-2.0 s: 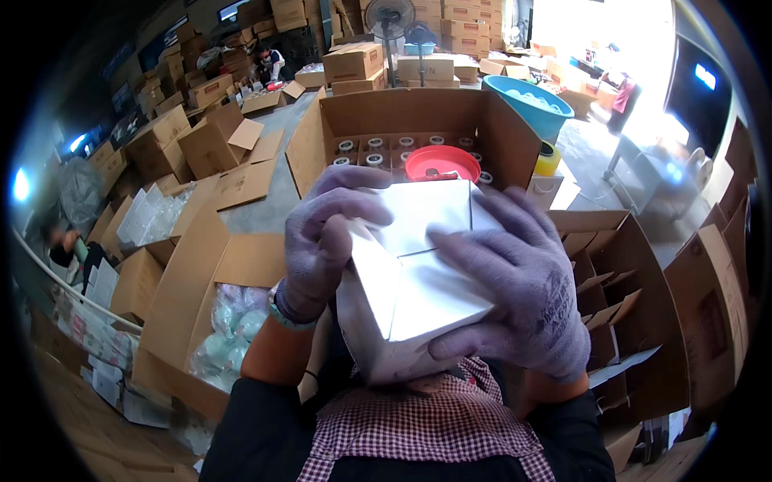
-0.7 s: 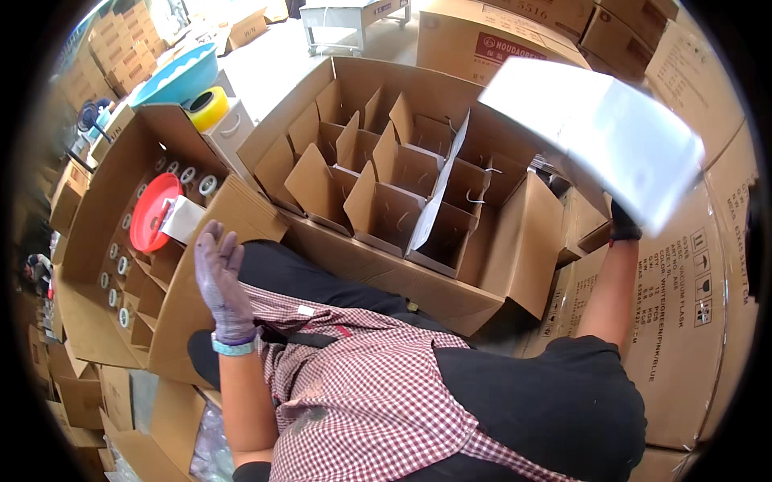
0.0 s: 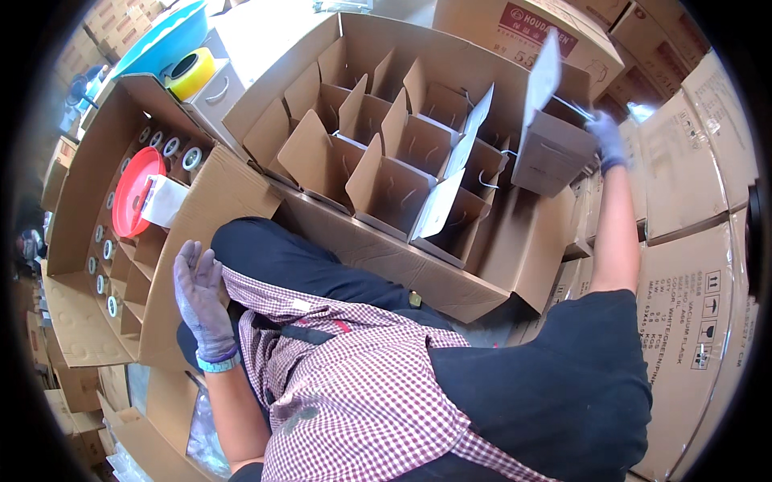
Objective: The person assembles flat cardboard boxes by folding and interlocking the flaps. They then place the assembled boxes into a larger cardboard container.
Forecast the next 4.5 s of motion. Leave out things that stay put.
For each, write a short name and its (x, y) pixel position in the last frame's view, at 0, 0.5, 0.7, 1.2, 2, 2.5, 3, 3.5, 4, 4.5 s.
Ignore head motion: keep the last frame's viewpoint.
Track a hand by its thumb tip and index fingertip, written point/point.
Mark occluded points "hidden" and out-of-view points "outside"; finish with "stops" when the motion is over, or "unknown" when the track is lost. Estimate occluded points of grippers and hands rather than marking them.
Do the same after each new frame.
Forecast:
white cardboard product box: (555, 135) (545, 129) (564, 129) (545, 136) (573, 145) (556, 154) (526, 177) (520, 164) hidden hidden
left hand: (176, 262)/(188, 242) (149, 313)/(157, 293) (142, 318)/(150, 301) (154, 294)/(164, 279) (143, 334)/(151, 321) (136, 314)/(145, 300) (137, 326)/(147, 313) (135, 337)/(142, 322) outside/(130, 479) outside
right hand: (589, 124)/(590, 119) (580, 113)/(578, 111) (605, 132)/(599, 126) (573, 136)/(566, 131) (603, 161)/(603, 162) (579, 159)/(573, 163) (546, 176)/(552, 168) (516, 186)/(516, 179) (280, 244)/(273, 236) (244, 402)/(238, 399)

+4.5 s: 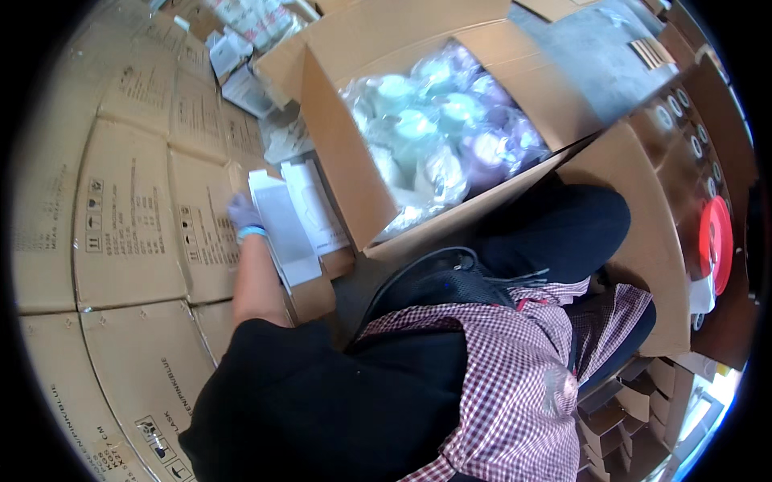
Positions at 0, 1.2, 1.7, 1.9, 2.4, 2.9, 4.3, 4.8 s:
white cardboard product box: (292, 227) (140, 41) hidden hidden (696, 262) hidden hidden hidden
left hand: (248, 184)/(249, 186) (144, 152)/(149, 119) (653, 296)/(696, 251) (651, 332)/(676, 312) (627, 298)/(641, 283) (611, 139)/(614, 134) unknown
right hand: (524, 203)/(528, 192) (692, 417)/(708, 403) unknown

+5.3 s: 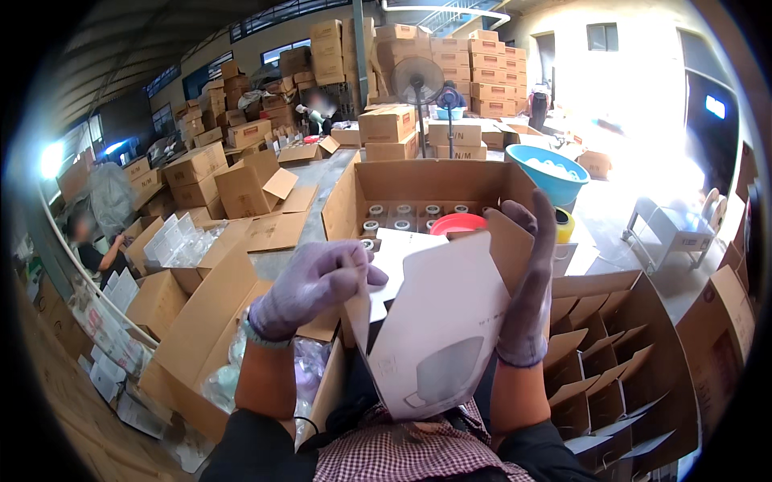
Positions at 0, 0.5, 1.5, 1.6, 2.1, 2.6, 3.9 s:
white cardboard product box: (437, 323) (418, 328) (436, 316) (413, 313) (496, 271) (666, 466) (631, 475)
left hand: (368, 273)/(366, 284) (410, 285)/(409, 267) (361, 309)/(385, 275) (314, 301)/(339, 265) (316, 240)/(342, 224) (535, 425)/(548, 413) (509, 359)/(515, 369)
right hand: (533, 285)/(517, 202) (431, 338)/(446, 276) (451, 358)/(493, 258) (540, 324)/(570, 251) (520, 374)/(556, 322) unknown

